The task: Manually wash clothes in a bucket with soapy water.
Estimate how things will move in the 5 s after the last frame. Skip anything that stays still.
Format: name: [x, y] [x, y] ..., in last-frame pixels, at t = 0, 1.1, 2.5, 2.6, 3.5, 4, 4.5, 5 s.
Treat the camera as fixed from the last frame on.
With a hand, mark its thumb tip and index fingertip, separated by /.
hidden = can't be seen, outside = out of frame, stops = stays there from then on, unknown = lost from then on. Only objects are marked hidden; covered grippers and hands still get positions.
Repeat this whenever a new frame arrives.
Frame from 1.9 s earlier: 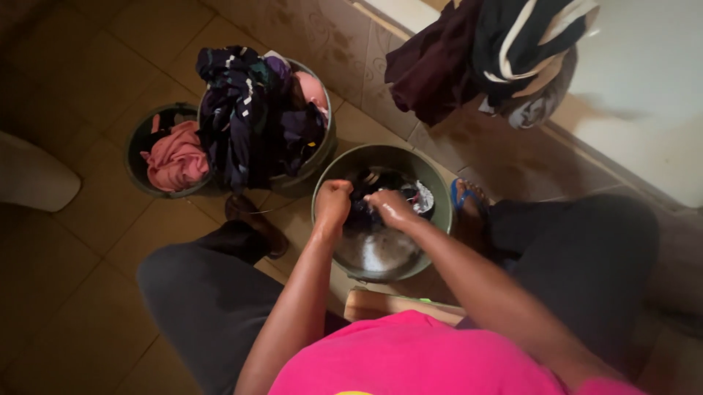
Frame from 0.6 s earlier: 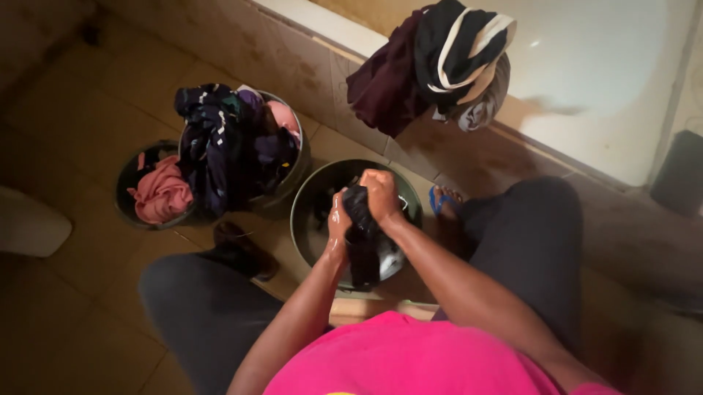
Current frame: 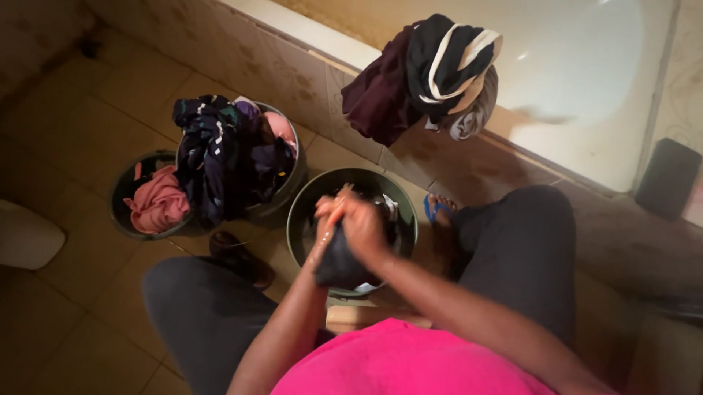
black garment with white lace trim: [342, 258] [344, 264] [337, 242] [348, 238] [335, 244] [360, 227] [342, 261] [352, 240]
left hand: [343, 214]/[342, 214] [337, 205]/[340, 205] [321, 202]/[338, 203] [332, 201]/[343, 204] [334, 206]/[330, 202] [340, 188]/[355, 190] [341, 199]/[350, 206] [347, 191]/[358, 190]
right hand: [349, 206]/[339, 213] [338, 204]/[331, 215] [342, 215]/[328, 201] [343, 198]/[333, 196] [319, 208]/[320, 210] [363, 180]/[355, 190] [322, 220]/[325, 220] [347, 184]/[337, 192]

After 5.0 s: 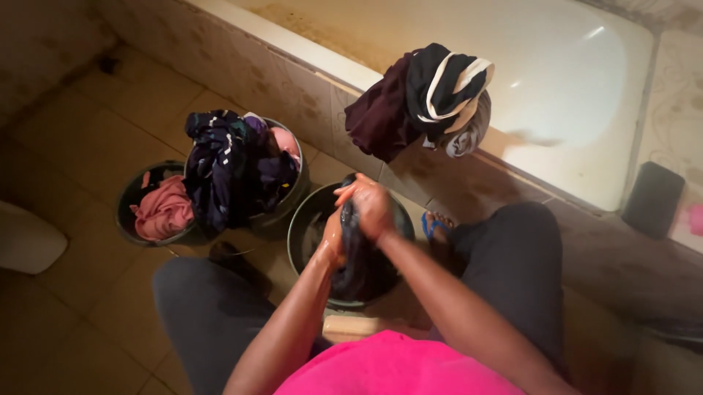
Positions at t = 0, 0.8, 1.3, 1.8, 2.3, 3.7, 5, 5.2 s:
black garment with white lace trim: [356, 255] [345, 274] [349, 269] [341, 257] [358, 251] [349, 252] [351, 247] [356, 244]
left hand: [352, 207]/[362, 207] [337, 214]/[345, 222] [341, 220]/[349, 225] [346, 220]/[347, 219] [342, 207]/[360, 208] [344, 206]/[353, 212] [340, 196]/[351, 206] [341, 203]/[356, 212]
right hand: [354, 199]/[344, 207] [330, 219]/[334, 220] [339, 207]/[337, 210] [335, 226]/[328, 235] [361, 188]/[357, 193] [354, 198]/[344, 205] [356, 205]/[352, 209] [359, 179]/[366, 192]

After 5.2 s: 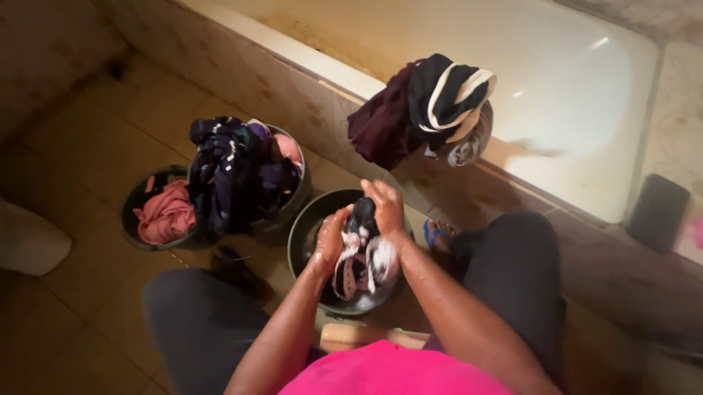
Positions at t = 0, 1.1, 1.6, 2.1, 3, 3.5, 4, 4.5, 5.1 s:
black garment with white lace trim: [361, 250] [351, 274] [359, 264] [354, 261] [352, 263] [357, 272] [351, 250] [347, 262] [357, 261]
left hand: [347, 209]/[362, 217] [332, 223]/[334, 230] [348, 205]/[367, 209] [335, 209]/[317, 209] [349, 221]/[355, 222] [341, 223]/[350, 236] [336, 202]/[356, 213] [341, 226]/[348, 224] [337, 210]/[327, 215]
right hand: [366, 185]/[372, 198] [333, 230]/[334, 231] [360, 197]/[357, 207] [351, 203]/[352, 207] [343, 206]/[349, 212] [330, 225]/[331, 237] [366, 194]/[362, 209] [339, 213]/[340, 218] [312, 242]/[323, 247]

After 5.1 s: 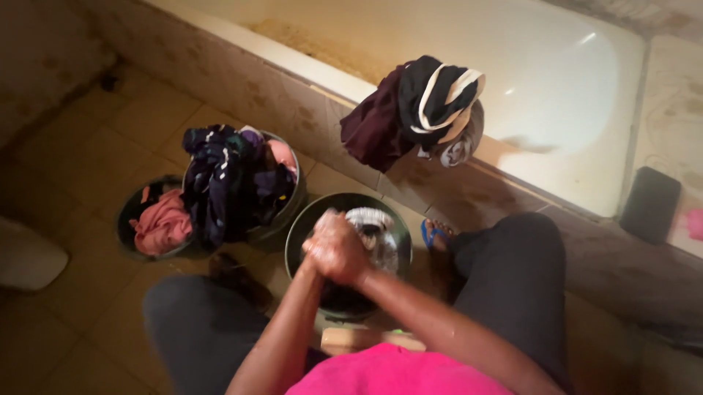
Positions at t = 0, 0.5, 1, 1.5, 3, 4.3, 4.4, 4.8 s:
black garment with white lace trim: [357, 263] [345, 245] [354, 254] [345, 236] [387, 207] [353, 241] [350, 247] [354, 255]
small pink soap piece: hidden hidden hidden [390, 187] [455, 134] stops
left hand: [335, 213]/[326, 218] [328, 207]/[342, 210] [352, 207]/[358, 211] [313, 199]/[329, 205] [372, 161]/[386, 169] [335, 223]/[345, 222] [342, 225]/[349, 223] [332, 226]/[344, 227]
right hand: [311, 246]/[322, 251] [360, 209]/[349, 209] [371, 194]/[371, 197] [371, 189]/[365, 187] [460, 145]/[463, 144] [314, 261]/[319, 247] [325, 252]/[333, 244] [346, 225]/[356, 236]

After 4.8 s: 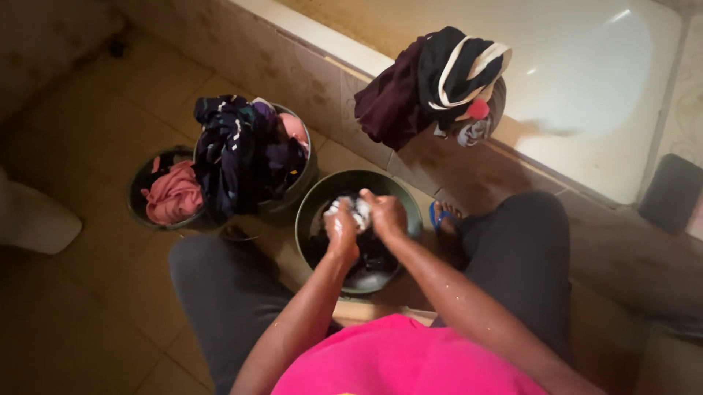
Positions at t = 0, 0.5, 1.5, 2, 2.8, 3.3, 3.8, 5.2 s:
black garment with white lace trim: [360, 236] [342, 232] [354, 241] [371, 234] [356, 246] [351, 243] [359, 239] [357, 231]
left hand: [339, 206]/[351, 207] [328, 203]/[335, 202] [341, 211]/[350, 212] [350, 196]/[364, 204] [345, 207]/[357, 209] [332, 215]/[348, 217] [345, 206]/[350, 205] [313, 202]/[321, 205]
right hand: [354, 205]/[363, 217] [309, 244]/[321, 224] [342, 215]/[345, 222] [375, 184]/[367, 200] [355, 201]/[357, 217] [333, 216]/[338, 198] [349, 204]/[354, 205] [392, 184]/[390, 179]

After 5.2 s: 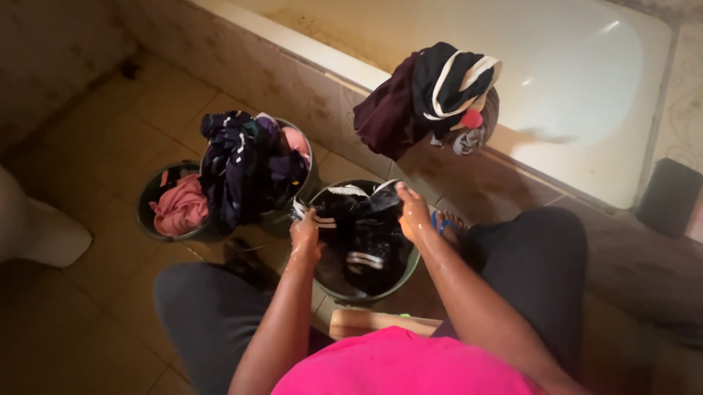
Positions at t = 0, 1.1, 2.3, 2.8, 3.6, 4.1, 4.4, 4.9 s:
black garment with white lace trim: [360, 236] [359, 246] [355, 259] [355, 255] [366, 254] [368, 242] [359, 253] [357, 270]
left hand: [317, 208]/[324, 210] [343, 210]/[355, 215] [344, 219]/[350, 226] [339, 208]/[350, 221] [355, 214]/[356, 219] [356, 216]/[356, 223] [358, 216]/[362, 219] [347, 218]/[370, 229]
right hand: [394, 190]/[392, 185] [360, 201]/[357, 216] [342, 231]/[346, 232] [345, 217]/[360, 207] [362, 201]/[363, 217] [326, 243]/[330, 240] [342, 222]/[346, 228] [349, 226]/[351, 227]

